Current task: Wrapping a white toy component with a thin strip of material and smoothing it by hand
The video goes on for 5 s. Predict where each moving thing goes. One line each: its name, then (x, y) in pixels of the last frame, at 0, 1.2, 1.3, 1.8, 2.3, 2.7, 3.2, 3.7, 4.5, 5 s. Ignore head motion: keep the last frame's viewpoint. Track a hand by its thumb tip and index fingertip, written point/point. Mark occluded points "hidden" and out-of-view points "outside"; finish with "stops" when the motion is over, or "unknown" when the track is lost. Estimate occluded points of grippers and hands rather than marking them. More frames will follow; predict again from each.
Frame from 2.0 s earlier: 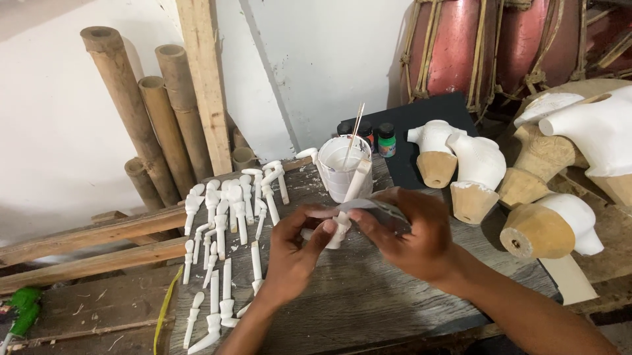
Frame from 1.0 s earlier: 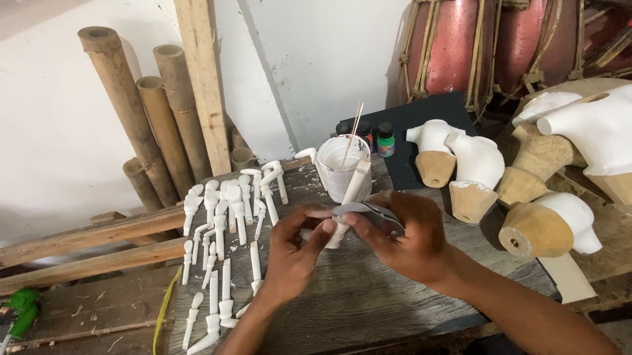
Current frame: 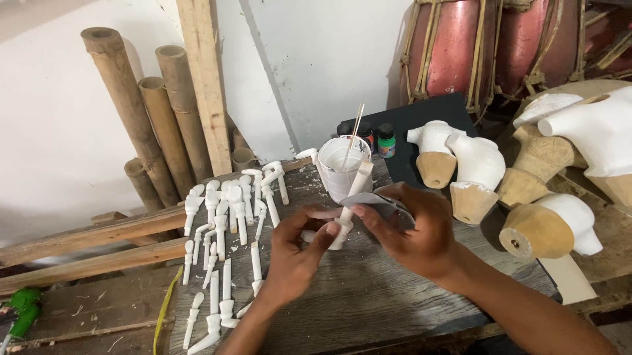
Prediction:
right hand: (357, 209)/(369, 203) (358, 211)/(370, 204) (351, 221)/(364, 210) stops

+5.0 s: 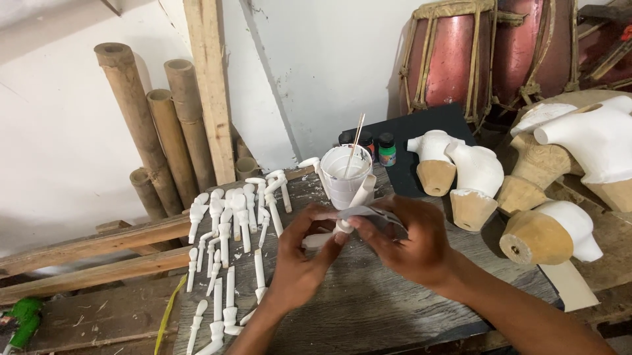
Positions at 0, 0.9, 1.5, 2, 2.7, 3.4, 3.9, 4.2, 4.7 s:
right hand: (354, 221)/(363, 215) (356, 218)/(371, 216) (350, 224)/(368, 220) (354, 219)/(366, 211) (359, 214)/(378, 202) (351, 220)/(364, 212) (350, 222)/(370, 223) (355, 218)/(367, 211) (347, 223)/(364, 220)

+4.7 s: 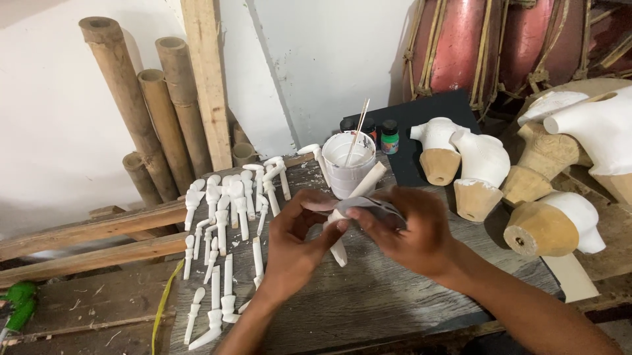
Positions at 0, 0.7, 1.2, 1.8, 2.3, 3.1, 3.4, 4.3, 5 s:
white wooden puppet leg: (347, 206) (346, 206) (345, 203) (334, 201) (322, 194) (339, 179) (333, 182) (342, 189) (335, 195)
folded grey sandpaper strip: (369, 204) (372, 196) (374, 191) (351, 191) (342, 183) (357, 172) (352, 177) (357, 180) (362, 176)
left hand: (346, 225)/(336, 207) (346, 222)/(338, 207) (344, 218)/(337, 204) (336, 212)/(325, 201) (324, 203)/(313, 194) (346, 188)/(334, 182) (339, 190)/(329, 182) (344, 204)/(333, 191) (327, 207)/(337, 186)
right hand: (351, 215)/(369, 211) (360, 206)/(371, 196) (361, 200)/(373, 187) (342, 198)/(361, 189) (329, 192)/(355, 192) (351, 176)/(368, 175) (348, 180)/(365, 184) (350, 185)/(369, 192) (357, 182)/(370, 185)

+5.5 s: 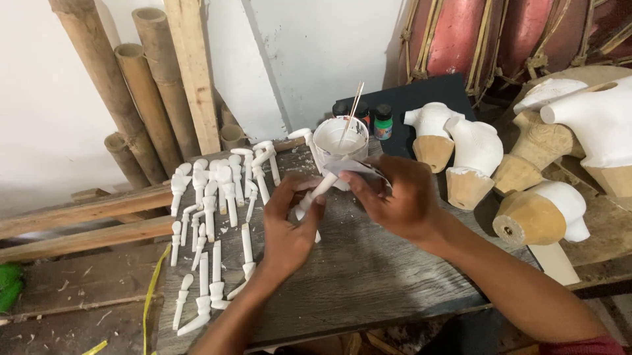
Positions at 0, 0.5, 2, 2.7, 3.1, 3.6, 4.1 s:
folded grey sandpaper strip: (355, 169) (357, 170) (351, 174) (354, 169) (342, 180) (353, 169) (362, 163)
left hand: (323, 192)/(325, 185) (337, 200)/(323, 185) stops
right hand: (347, 175)/(364, 179) (347, 175)/(369, 181) (337, 178)/(360, 182) (339, 176)/(362, 177) (334, 187)/(354, 186) (337, 179)/(364, 184) (345, 172)/(378, 175)

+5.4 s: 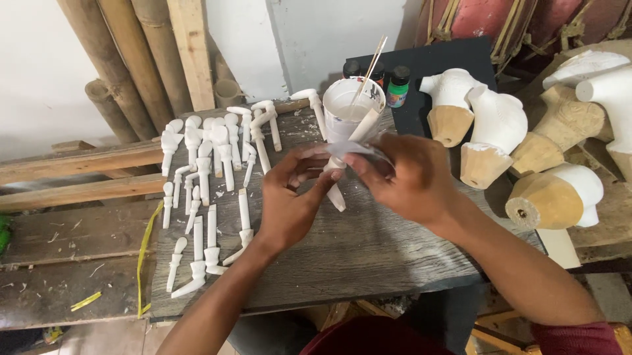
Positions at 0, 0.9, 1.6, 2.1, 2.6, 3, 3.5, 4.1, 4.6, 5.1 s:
folded grey sandpaper strip: (357, 150) (359, 149) (367, 144) (372, 139) (376, 138) (364, 143) (376, 138) (364, 143) (371, 139) (379, 136)
right hand: (346, 154)/(381, 167) (349, 153)/(372, 158) (354, 149)/(383, 156) (363, 144)/(391, 147) (357, 143)/(384, 152) (353, 153)/(380, 158) (349, 156)/(381, 165) (350, 150)/(382, 166) (355, 144)/(388, 156) (365, 140)/(394, 146)

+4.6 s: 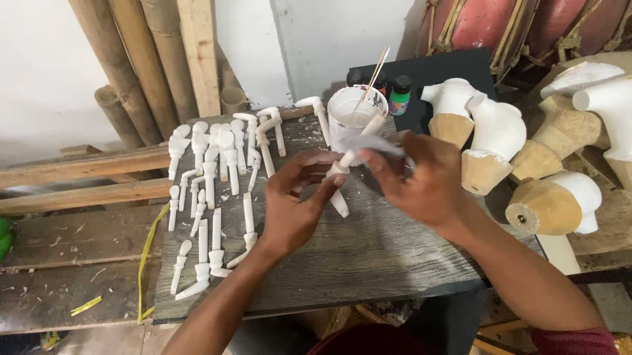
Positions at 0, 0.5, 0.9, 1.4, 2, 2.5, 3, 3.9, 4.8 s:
folded grey sandpaper strip: (373, 145) (381, 143) (361, 154) (375, 144) (367, 148) (382, 140) (385, 142) (384, 140) (366, 151)
right hand: (359, 150)/(390, 161) (368, 146)/(396, 152) (353, 159)/(378, 172) (359, 156)/(386, 160) (357, 158)/(387, 169) (365, 150)/(389, 155) (371, 146)/(385, 157) (370, 141)/(390, 159) (354, 159)/(382, 174)

